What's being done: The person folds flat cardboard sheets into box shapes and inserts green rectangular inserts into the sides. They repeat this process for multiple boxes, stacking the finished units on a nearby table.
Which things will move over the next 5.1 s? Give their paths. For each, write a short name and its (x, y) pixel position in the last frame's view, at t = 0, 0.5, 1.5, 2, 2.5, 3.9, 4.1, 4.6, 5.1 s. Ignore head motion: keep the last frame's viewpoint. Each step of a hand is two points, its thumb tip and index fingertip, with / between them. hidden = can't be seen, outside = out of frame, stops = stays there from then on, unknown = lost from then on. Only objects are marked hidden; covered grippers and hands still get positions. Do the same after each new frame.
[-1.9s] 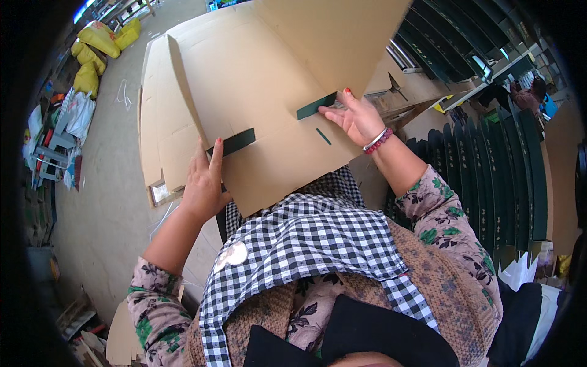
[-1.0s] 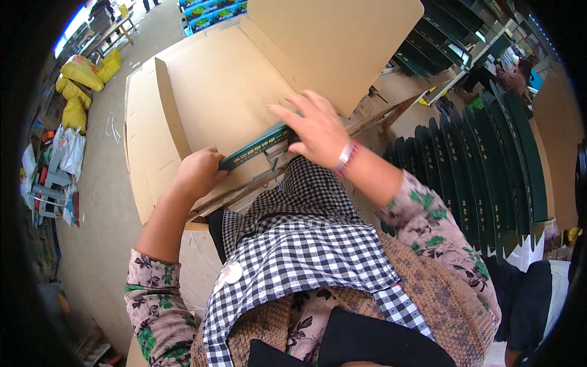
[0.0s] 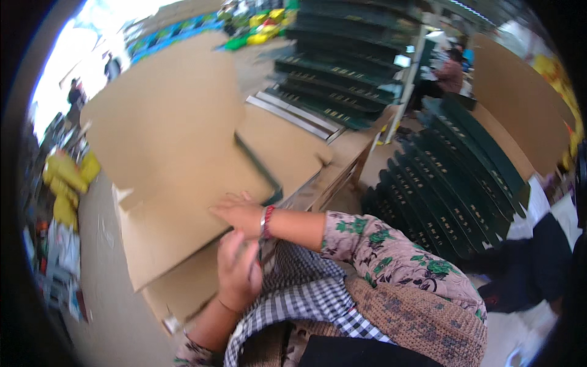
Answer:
green and brown cardboard box: (197, 179) (192, 207) (205, 194) (204, 183) (202, 191) (223, 188) (243, 183) (291, 179) (329, 185)
left hand: (253, 260)/(253, 242) (157, 268)/(160, 249) (240, 286)/(215, 246) (209, 246)/(201, 249) (230, 245)/(219, 226) (160, 260)/(166, 257) (166, 254)/(172, 251) (121, 143)/(132, 133) (163, 164)/(180, 154)
right hand: (225, 223)/(217, 207) (284, 197)/(259, 198) (269, 212)/(268, 209) (272, 197)/(270, 211) (262, 211)/(262, 192) (329, 218)/(322, 192) (337, 216)/(331, 182) (373, 202)/(362, 186) (426, 241)/(415, 217)

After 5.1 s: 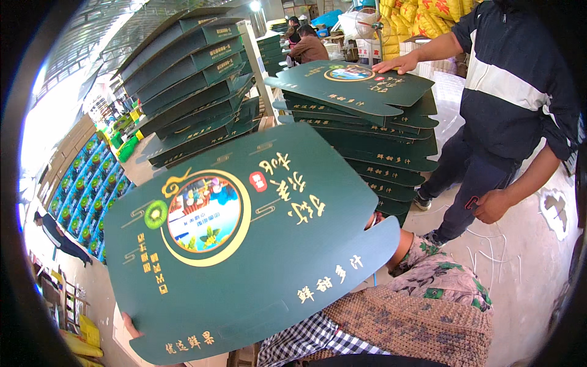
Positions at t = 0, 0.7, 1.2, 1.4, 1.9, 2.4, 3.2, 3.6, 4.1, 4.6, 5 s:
green and brown cardboard box: (252, 239) (333, 77) (107, 181) stops
green and brown cardboard box: (172, 276) (172, 276) (172, 276) (172, 276) (172, 276) (151, 301) (159, 296) (144, 314) (138, 338) (149, 325) (147, 322)
left hand: (125, 311)/(131, 296) (145, 272)/(155, 257) (146, 317)/(151, 307) (152, 327)/(156, 319) (159, 335)/(163, 326) outside outside outside outside (168, 364)/(164, 364) outside/(162, 365)
right hand: (348, 226)/(327, 213) (450, 107)/(437, 99) (418, 164)/(416, 168) (352, 210)/(349, 210) (336, 139)/(347, 108) (213, 207)/(215, 181) (210, 188)/(212, 180) (183, 217)/(182, 219) (156, 309)/(152, 298) (171, 281)/(183, 289) (174, 282)/(183, 286)

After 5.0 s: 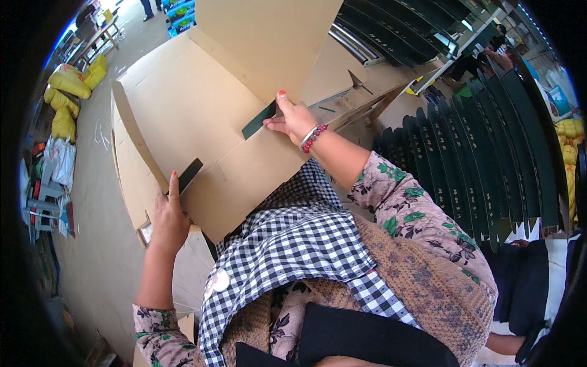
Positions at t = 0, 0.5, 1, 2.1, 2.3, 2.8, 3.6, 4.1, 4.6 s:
green and brown cardboard box: (225, 115) (214, 111) (210, 102) (157, 104) (135, 119) (174, 124) (180, 112) (172, 111) (151, 120)
left hand: (183, 210)/(173, 171) (162, 177)/(165, 178) (189, 172)/(183, 158) (252, 191)/(265, 174) (165, 212)/(168, 189) (146, 177)/(149, 164) (215, 232)/(186, 181) (210, 233)/(196, 199) (196, 172)/(182, 181)
right hand: (279, 92)/(273, 100) (292, 94)/(280, 112) (270, 120)/(278, 121) (217, 117)/(211, 108) (226, 140)/(225, 141) (311, 126)/(289, 125) (262, 138)/(270, 131) (269, 145)/(274, 138) (280, 117)/(269, 125)

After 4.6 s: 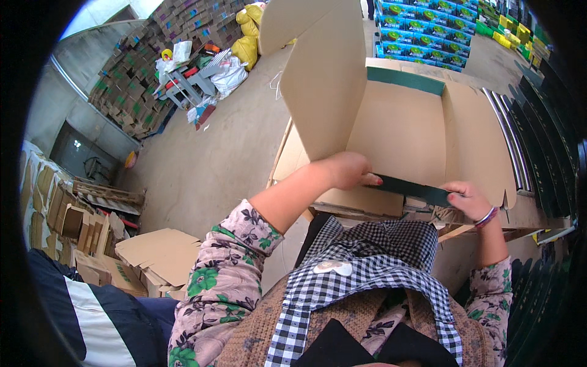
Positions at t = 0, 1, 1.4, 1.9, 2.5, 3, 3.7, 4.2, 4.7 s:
green and brown cardboard box: (381, 128) (367, 120) (375, 122) (379, 127) (399, 137) (435, 153) (515, 181) (564, 219) (576, 233)
left hand: (380, 182)/(362, 178) (365, 162)/(355, 148) (364, 195)/(365, 188) (310, 150)/(308, 132) (306, 160)/(315, 149) (317, 162)/(322, 149) outside unknown
right hand: (452, 190)/(440, 190) (438, 179)/(459, 156) (417, 212)/(416, 202) (360, 215)/(353, 184) (472, 209)/(474, 185) (494, 242)/(510, 212) unknown

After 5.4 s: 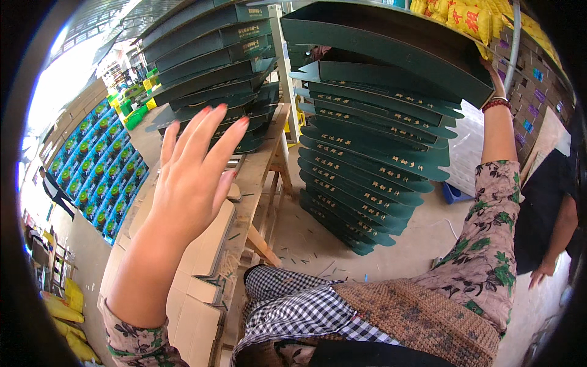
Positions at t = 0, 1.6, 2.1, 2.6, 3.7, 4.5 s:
green and brown cardboard box: (188, 275) (168, 243) (165, 243) (169, 239) (175, 240) (174, 288)
left hand: (220, 172)/(239, 124) (206, 272)/(199, 258) outside outside (165, 349)/(171, 354) (167, 339)/(168, 338)
right hand: (488, 65)/(477, 54) (234, 226)/(231, 213) (223, 199)/(229, 182) (223, 200)/(231, 184) (220, 204)/(216, 207) (195, 266)/(190, 255)

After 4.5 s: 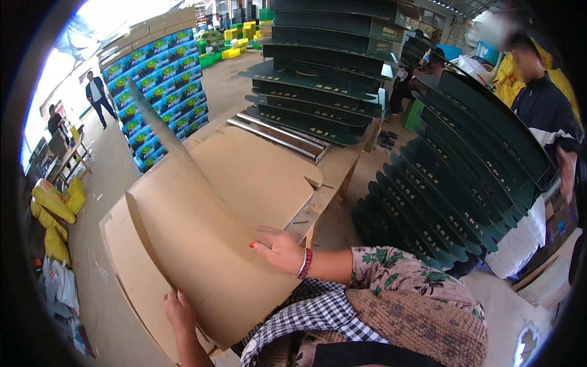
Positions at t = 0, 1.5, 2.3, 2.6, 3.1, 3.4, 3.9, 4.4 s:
green and brown cardboard box: (206, 248) (215, 246) (218, 229) (210, 255) (200, 259) (172, 268) (173, 277) (184, 283)
left hand: (177, 296)/(178, 295) (229, 344)/(207, 320) (201, 294)/(195, 282) (215, 318)/(212, 311) (217, 336)/(214, 332) (283, 313)/(288, 301) outside outside
right hand: (255, 243)/(251, 228) (274, 256)/(273, 248) (266, 231)/(269, 225) (266, 294)/(256, 281) (259, 275)/(255, 277) (212, 229)/(203, 213) (246, 255)/(233, 261) (271, 268)/(259, 274)

